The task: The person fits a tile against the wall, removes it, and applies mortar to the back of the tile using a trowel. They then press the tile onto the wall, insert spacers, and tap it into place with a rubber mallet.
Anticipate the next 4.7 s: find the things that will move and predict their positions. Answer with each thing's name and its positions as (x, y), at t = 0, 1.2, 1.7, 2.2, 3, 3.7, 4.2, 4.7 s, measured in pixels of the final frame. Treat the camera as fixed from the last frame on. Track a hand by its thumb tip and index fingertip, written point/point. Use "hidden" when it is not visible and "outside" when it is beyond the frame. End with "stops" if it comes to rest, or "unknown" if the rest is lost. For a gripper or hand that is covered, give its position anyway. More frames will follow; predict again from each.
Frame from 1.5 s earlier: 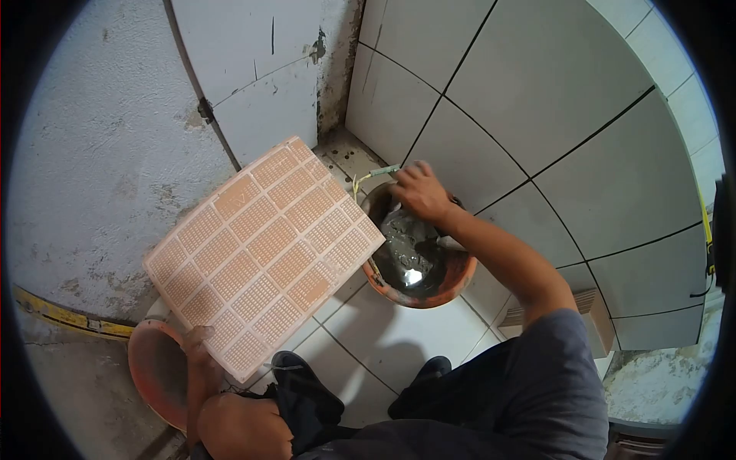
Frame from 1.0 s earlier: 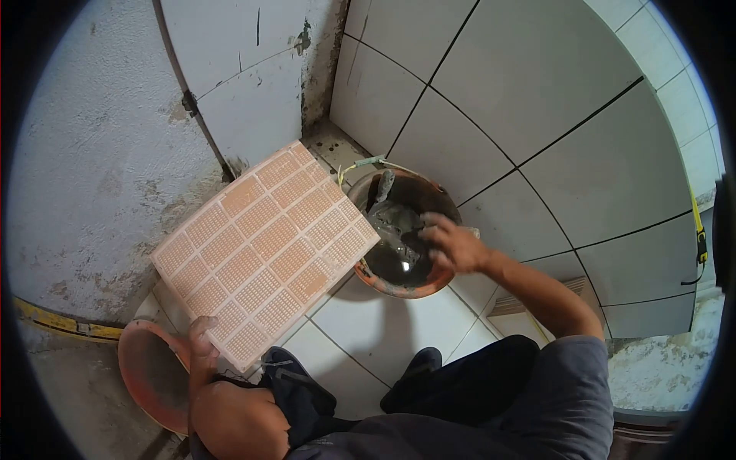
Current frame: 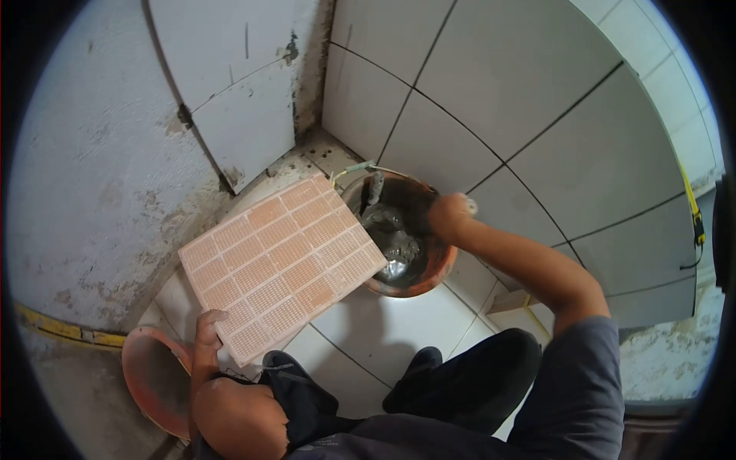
white ceramic tile with terracotta back: (282, 267) hidden (263, 273) (273, 287) (295, 282) stops
mortar trowel with pale wooden handle: (428, 224) (419, 249) (404, 248) (400, 243) (432, 231) (340, 264) (333, 266) (295, 283)
right hand: (443, 226)/(446, 223) (431, 251)/(430, 252) (411, 257)/(413, 249) (413, 257)/(420, 246) (464, 248)/(464, 229) (382, 272)/(373, 252) (379, 267)/(366, 252) (334, 282)/(316, 268)

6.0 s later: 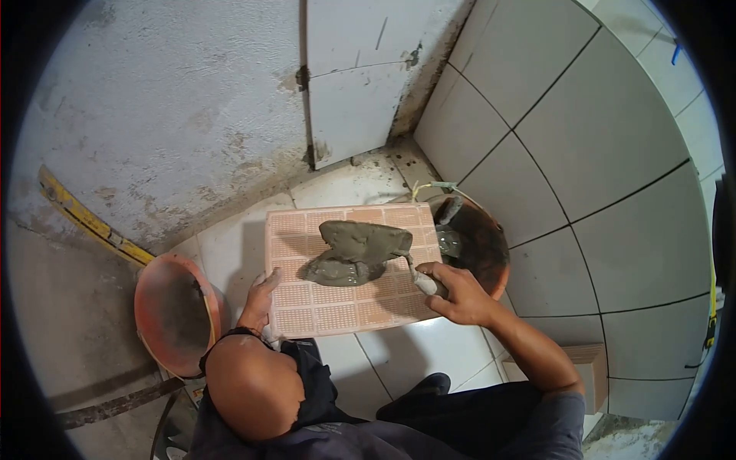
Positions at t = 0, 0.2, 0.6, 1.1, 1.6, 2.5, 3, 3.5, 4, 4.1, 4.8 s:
mortar trowel with pale wooden handle: (391, 251) (376, 263) (371, 259) (379, 243) (505, 249) (475, 253) (470, 268) (465, 269) (459, 263) (461, 266) (478, 254)
right hand: (424, 297)/(422, 270) (409, 301)/(405, 275) (403, 296)/(401, 271) (408, 282)/(409, 262) (530, 261)/(530, 252) (491, 261)/(489, 256) (485, 275)/(487, 270) (480, 272)/(479, 271) (469, 273)/(468, 268) (470, 274)/(468, 268) (497, 268)/(494, 257)

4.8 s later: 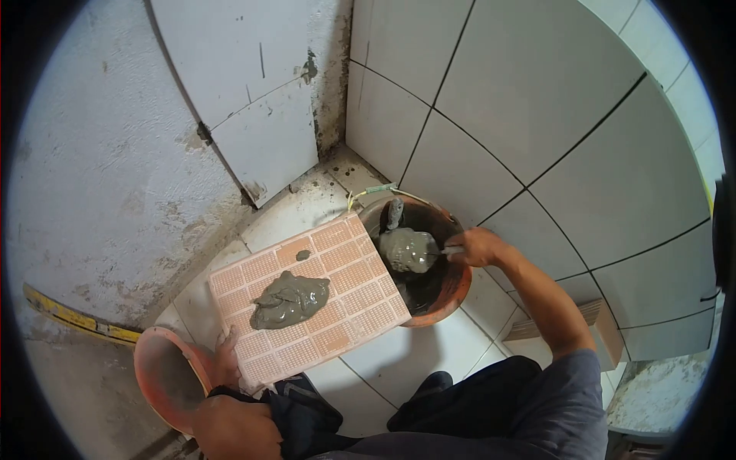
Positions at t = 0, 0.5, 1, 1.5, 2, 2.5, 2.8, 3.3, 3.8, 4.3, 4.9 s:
white ceramic tile with terracotta back: (309, 300) (302, 303) (298, 301) (289, 303) (290, 301) (290, 303) (294, 302) (293, 302) (291, 304) (295, 303) (296, 310)
mortar trowel with pale wooden handle: (430, 251) (389, 248) (289, 298) (285, 301) (287, 298) (281, 285) (269, 259) (296, 290) (410, 279) (437, 277) (422, 281)
left hand: (233, 325)/(241, 320) (233, 325)/(239, 319) (234, 327)/(241, 318) (230, 322)/(240, 314) (232, 322)/(242, 315) (231, 322)/(240, 315) (232, 322)/(243, 316) (231, 323)/(241, 313) (234, 329)/(242, 317) (235, 328)/(246, 318) (252, 360)/(257, 335)
right hand: (454, 260)/(450, 247) (434, 264)/(429, 245) (324, 306)/(307, 289) (324, 309)/(305, 295) (322, 308)/(307, 294) (316, 302)/(299, 286) (305, 279)/(292, 260) (338, 301)/(319, 284) (448, 292)/(440, 285) (453, 283)/(454, 272) (324, 373)/(323, 354)

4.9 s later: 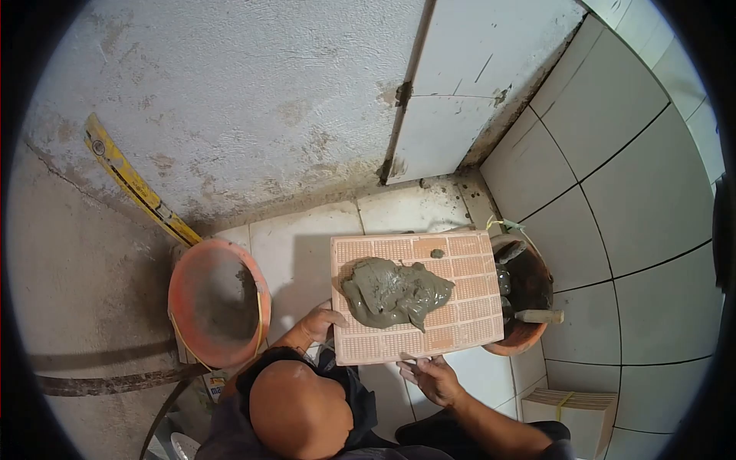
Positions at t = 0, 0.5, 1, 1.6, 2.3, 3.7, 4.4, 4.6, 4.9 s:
white ceramic tile with terracotta back: (416, 297) (377, 249) (372, 266) (396, 255) hidden hidden (435, 297) stops
mortar trowel with pale wooden handle: (522, 315) (522, 315) (522, 315) (522, 315) (521, 313) (558, 313) (491, 296) stops
left hand: (344, 324)/(359, 303) (326, 324)/(332, 289) (317, 333)/(321, 294) (341, 332)/(350, 298) unknown
right hand: (416, 364)/(413, 345) (405, 307)/(410, 278) (429, 286)/(411, 273) (419, 308)/(415, 286) (532, 324)/(534, 322) (580, 339)/(580, 325) (510, 328)/(515, 309) stops

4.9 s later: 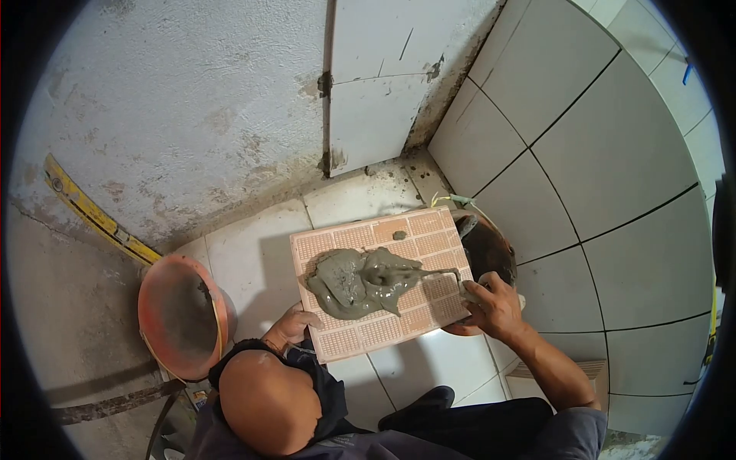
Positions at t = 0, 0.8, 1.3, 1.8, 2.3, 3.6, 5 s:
white ceramic tile with terracotta back: (381, 283) (383, 284) (384, 284) (383, 284) (315, 249) (289, 234) (267, 149)
mortar trowel with pale wooden handle: (443, 277) (436, 270) (526, 280) (493, 295) (486, 294) stops
right hand: (470, 306)/(470, 286) (461, 306)/(462, 284) (542, 297)/(534, 295) (492, 321)/(497, 320) (329, 338)/(321, 307) (349, 243)/(333, 245) (296, 129)/(318, 108)

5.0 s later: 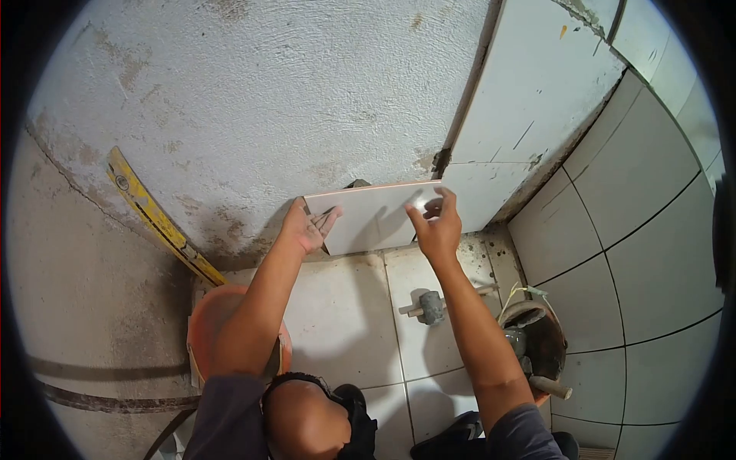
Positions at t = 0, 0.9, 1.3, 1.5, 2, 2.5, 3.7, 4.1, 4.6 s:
left hand: (303, 196)/(328, 203) (354, 200)/(337, 187) (355, 197)/(333, 190) (358, 197)/(334, 191) (354, 192)/(333, 184) (356, 191)/(332, 184) (365, 186)/(338, 177) stops
right hand: (410, 207)/(435, 189) (392, 213)/(426, 219) (392, 233)/(382, 244) (395, 233)/(383, 247) (391, 232)/(383, 245) (395, 230)/(382, 245) (386, 231)/(386, 245) stops

